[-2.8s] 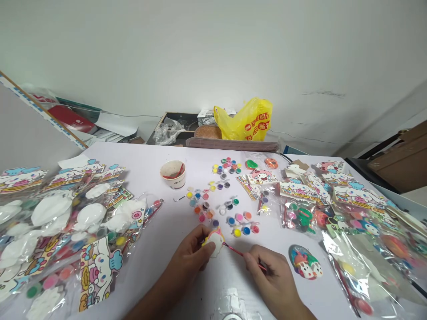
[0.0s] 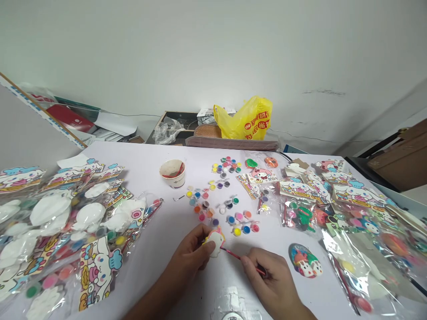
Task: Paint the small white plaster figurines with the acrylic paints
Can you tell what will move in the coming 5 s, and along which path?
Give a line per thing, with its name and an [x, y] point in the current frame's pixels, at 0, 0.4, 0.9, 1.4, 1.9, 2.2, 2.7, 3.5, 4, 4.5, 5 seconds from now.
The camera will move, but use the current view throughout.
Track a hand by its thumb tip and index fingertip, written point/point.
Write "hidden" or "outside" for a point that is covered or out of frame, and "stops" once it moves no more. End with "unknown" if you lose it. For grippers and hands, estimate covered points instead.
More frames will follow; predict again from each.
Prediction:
small white plaster figurine with pink and yellow edge: [215, 244] [215, 243] [215, 243] [215, 243] [215, 243] [215, 243] [215, 243] [216, 235] [216, 227] [221, 233] [221, 235]
thin red paintbrush: [238, 258] [236, 262] [238, 259] [238, 259] [235, 265] [238, 261] [237, 262] [241, 253] [240, 248] [248, 250] [249, 247]
left hand: [218, 241]/[213, 246] [218, 241]/[213, 247] [218, 242]/[213, 248] [218, 241]/[213, 247] [218, 241]/[213, 247] [218, 241]/[213, 247] [219, 241]/[213, 247] [218, 235]/[213, 237] [218, 227]/[211, 227] [223, 233]/[215, 232] [225, 235]/[216, 235]
right hand: [243, 258]/[257, 281] [241, 261]/[256, 285] [243, 259]/[256, 284] [243, 259]/[256, 285] [241, 263]/[256, 288] [242, 261]/[257, 287] [243, 260]/[257, 285] [245, 251]/[254, 276] [244, 247]/[249, 266] [250, 252]/[254, 267] [252, 248]/[255, 263]

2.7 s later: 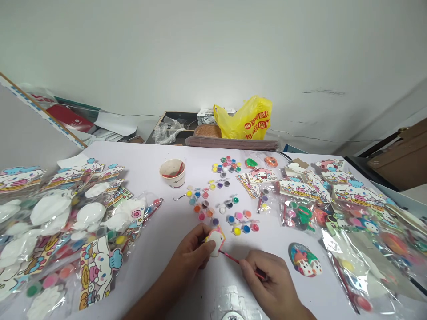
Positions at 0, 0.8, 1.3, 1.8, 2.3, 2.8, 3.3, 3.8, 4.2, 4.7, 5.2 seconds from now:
small white plaster figurine with pink and yellow edge: [215, 242] [216, 234] [216, 227] [221, 233] stops
thin red paintbrush: [237, 261] [241, 252] [240, 247] [247, 249] [249, 246] [247, 249] [244, 254] stops
left hand: [219, 240]/[213, 246] [217, 234]/[213, 237] [218, 226]/[210, 227] [222, 233]/[215, 232] stops
right hand: [242, 259]/[256, 284] [245, 250]/[253, 275] [244, 246]/[249, 265] [250, 251]/[254, 266] [252, 247]/[255, 262] [250, 249]/[255, 266] [247, 254]/[256, 272] [246, 255]/[254, 272] stops

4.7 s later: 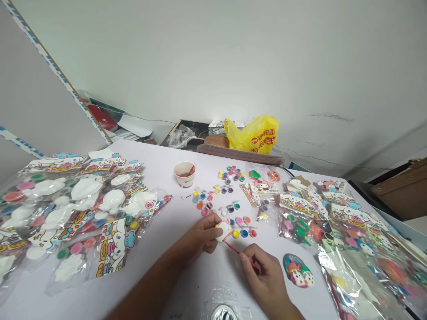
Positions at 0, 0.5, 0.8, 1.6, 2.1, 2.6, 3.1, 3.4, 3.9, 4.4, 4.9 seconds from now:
thin red paintbrush: [240, 253] [239, 252] [238, 257] [239, 257] [245, 251] [262, 241] [259, 241] [255, 241] [249, 243] stops
left hand: [225, 231]/[217, 231] [225, 231]/[218, 231] [225, 231]/[218, 232] [226, 231]/[218, 232] [225, 231]/[217, 232] [230, 241]/[224, 235] [227, 241]/[224, 238] stops
right hand: [241, 254]/[247, 272] [241, 253]/[248, 272] [240, 255]/[248, 276] [241, 252]/[249, 276] [248, 249]/[252, 272] [264, 238]/[265, 261] [261, 236]/[259, 259] [257, 240]/[256, 262] [252, 241]/[253, 265] stops

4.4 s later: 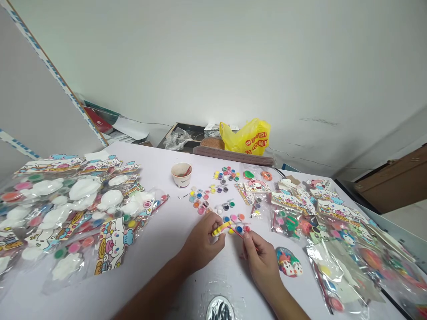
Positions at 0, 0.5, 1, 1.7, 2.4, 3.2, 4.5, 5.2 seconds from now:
right hand: [245, 234]/[248, 256] [246, 234]/[250, 256] [248, 233]/[251, 256] [247, 232]/[251, 254] [247, 232]/[251, 254] [248, 233]/[252, 256] [244, 246]/[247, 258] [242, 244]/[247, 257]

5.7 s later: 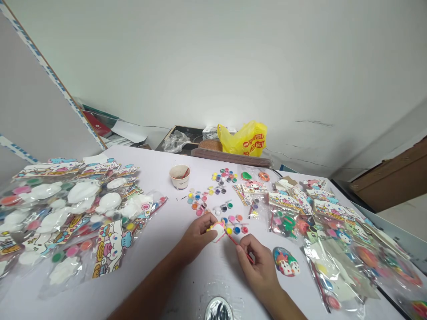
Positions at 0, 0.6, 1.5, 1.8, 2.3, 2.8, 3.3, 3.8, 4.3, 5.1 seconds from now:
small white plaster figurine with pink and yellow edge: [218, 232] [217, 232] [218, 232] [216, 228] [215, 229] [215, 228] [219, 255] [186, 249] stops
thin red paintbrush: [236, 244] [238, 242] [238, 246] [242, 244] [243, 243] [244, 239] [241, 230] [215, 218] [207, 211] hidden
strip of blue, orange and pink paint pots: [199, 212] [199, 212] [199, 212] [199, 212] [199, 212] [199, 212] [199, 212] [196, 209] [197, 209] [190, 215]
left hand: [219, 233]/[214, 232] [219, 233]/[214, 232] [219, 233]/[214, 231] [216, 228]/[211, 228] [216, 229]/[211, 227] [216, 228]/[207, 227] [217, 260]/[213, 253] [187, 251]/[184, 252] stops
right hand: [238, 246]/[244, 258] [239, 244]/[244, 257] [239, 247]/[246, 262] [244, 244]/[247, 260] [244, 245]/[247, 257] [246, 241]/[243, 250] [242, 234]/[239, 234] [214, 220]/[210, 219] [205, 211]/[205, 216] [213, 219]/[205, 222]

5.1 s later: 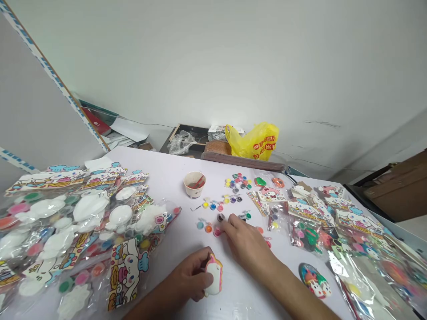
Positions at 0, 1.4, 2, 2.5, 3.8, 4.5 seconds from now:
small white plaster figurine with pink and yellow edge: [214, 276] [214, 277] [218, 268] [235, 273] [235, 255] [232, 252]
thin red paintbrush: hidden [252, 227] [289, 236] [289, 243] [261, 267] [256, 267]
left hand: [217, 281]/[212, 276] [215, 283]/[212, 278] [221, 271]/[219, 265] [239, 276]/[230, 272] [239, 253]/[229, 254] [238, 252]/[226, 253]
right hand: [235, 234]/[225, 237] [252, 225]/[253, 236] [293, 239]/[290, 245] [293, 243]/[292, 258] [269, 266]/[269, 280] [264, 267]/[265, 280]

